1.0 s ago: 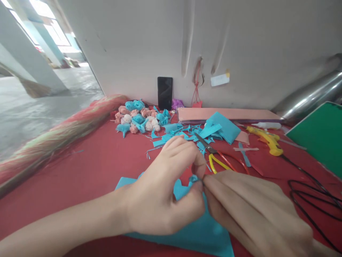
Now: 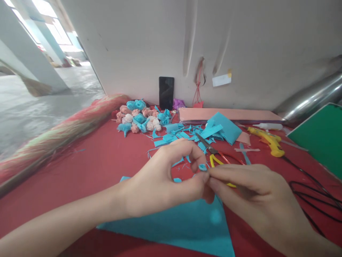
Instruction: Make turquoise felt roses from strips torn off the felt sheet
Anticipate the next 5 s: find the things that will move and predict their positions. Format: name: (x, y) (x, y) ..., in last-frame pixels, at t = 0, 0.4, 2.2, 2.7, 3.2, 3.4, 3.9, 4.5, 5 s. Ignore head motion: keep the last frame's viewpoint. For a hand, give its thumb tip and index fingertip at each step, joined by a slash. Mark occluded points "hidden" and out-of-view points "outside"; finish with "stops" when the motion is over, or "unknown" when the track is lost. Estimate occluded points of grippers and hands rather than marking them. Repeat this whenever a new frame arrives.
rolled turquoise felt rose: (203, 168) (211, 165) hidden (207, 172) (212, 176) (215, 184) (223, 187) (222, 187) (217, 191)
left hand: (206, 175)/(205, 176) (194, 159)/(202, 165) unknown
right hand: (209, 178)/(212, 207) (206, 179)/(210, 210) (198, 184)/(197, 218) (201, 190)/(191, 212) (201, 190)/(191, 206) (206, 193)/(200, 188) (208, 194)/(211, 179) (207, 197)/(210, 186) (210, 198)/(216, 181)

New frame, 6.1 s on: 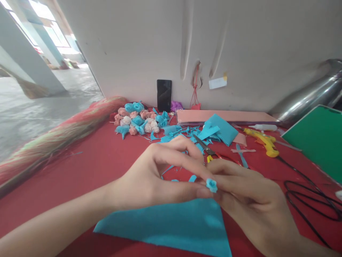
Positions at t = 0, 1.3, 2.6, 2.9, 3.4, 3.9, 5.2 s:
rolled turquoise felt rose: (212, 186) (211, 177) (209, 187) (210, 191) (214, 196) (211, 199) (197, 209)
left hand: (210, 198)/(227, 194) (210, 185)/(216, 181) (200, 184)/(217, 175) (198, 189)/(216, 185) (208, 189)/(211, 201) (207, 192)/(200, 207) (194, 163)/(186, 179)
right hand: (203, 188)/(195, 197) (207, 176)/(201, 191) (210, 177)/(191, 182) (205, 179)/(189, 190) (199, 199)/(195, 224) (199, 195)/(202, 225) (199, 198)/(185, 208)

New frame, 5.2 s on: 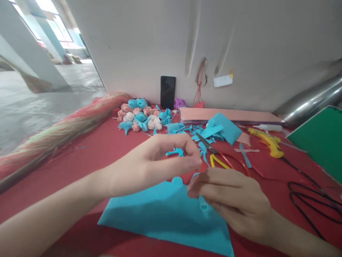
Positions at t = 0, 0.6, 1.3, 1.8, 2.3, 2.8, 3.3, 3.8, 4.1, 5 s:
rolled turquoise felt rose: (204, 206) (180, 190) (179, 204) (178, 205) (182, 196) (222, 192) (221, 177) (231, 176) (227, 173) (224, 173)
small turquoise felt petal: hidden (145, 174) (145, 174) (146, 173) (146, 168) (209, 164) (206, 157) (216, 159) (220, 168) (218, 172)
left hand: (202, 160)/(193, 176) (141, 171)/(153, 169) (138, 172)/(142, 176) (142, 173)/(144, 177) (146, 166)/(145, 167) (215, 164)/(217, 167) (210, 162)/(213, 161) (212, 159)/(228, 161) (213, 170)/(237, 167) (221, 175)/(239, 166)
right hand: (206, 194)/(191, 204) (192, 186)/(181, 186) (191, 200)/(179, 196) (189, 199)/(179, 197) (192, 191)/(181, 191) (212, 181)/(196, 186) (206, 176)/(197, 183) (213, 175)/(206, 172) (212, 174)/(205, 184) (212, 170)/(204, 186)

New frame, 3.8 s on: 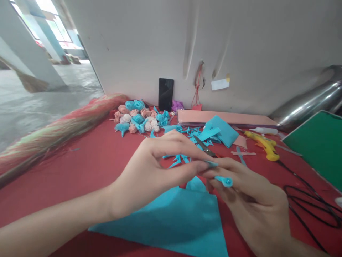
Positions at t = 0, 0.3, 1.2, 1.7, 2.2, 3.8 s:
rolled turquoise felt rose: (226, 182) (222, 178) (219, 178) (217, 175) (208, 163) (208, 166)
small turquoise felt petal: (211, 163) (215, 174) (213, 177) (213, 174) (213, 167) (210, 171)
left hand: (207, 164)/(223, 166) (208, 175)/(231, 173) (216, 180)/(233, 172) (213, 178)/(229, 174) (209, 167)/(211, 181) (208, 169)/(213, 171)
right hand: (208, 180)/(201, 178) (207, 179)/(200, 189) (207, 175)/(198, 192) (204, 175)/(206, 160) (202, 174)/(197, 176) (196, 181)/(197, 186)

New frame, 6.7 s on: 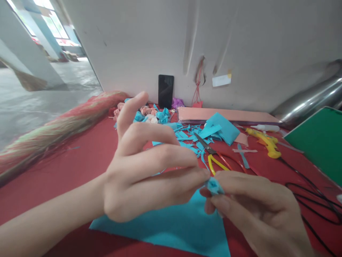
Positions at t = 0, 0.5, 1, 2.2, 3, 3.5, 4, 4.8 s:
rolled turquoise felt rose: (214, 186) (210, 192) (201, 188) (197, 180) (195, 184) (196, 188) (196, 183) (205, 175)
right hand: (201, 192)/(199, 201) (212, 192)/(213, 208) unknown

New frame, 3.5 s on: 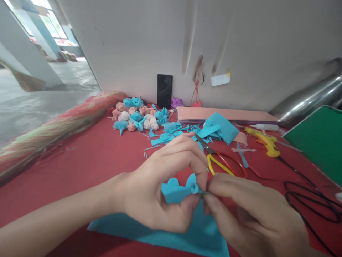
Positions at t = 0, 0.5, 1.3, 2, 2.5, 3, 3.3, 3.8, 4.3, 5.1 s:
rolled turquoise felt rose: (194, 188) (194, 184) (203, 175) (203, 178) (219, 181) (221, 188) (216, 191) (213, 190) (173, 189) (171, 194)
left hand: (192, 193)/(203, 197) (192, 188)/(203, 193) (203, 179)/(204, 181) (199, 173)/(200, 178) (214, 187)/(213, 179) (199, 182)/(221, 190) (199, 186)/(224, 197) (190, 184)/(224, 183) (150, 166)/(158, 170) (138, 175)/(138, 178)
right hand: (211, 188)/(204, 203) (209, 187)/(203, 191) (208, 180)/(207, 198) (209, 180)/(203, 185) (215, 175)/(200, 185) (220, 184)/(209, 198) (217, 189)/(216, 207) (212, 185)/(205, 203) (179, 189)/(171, 195) (180, 191)/(172, 197)

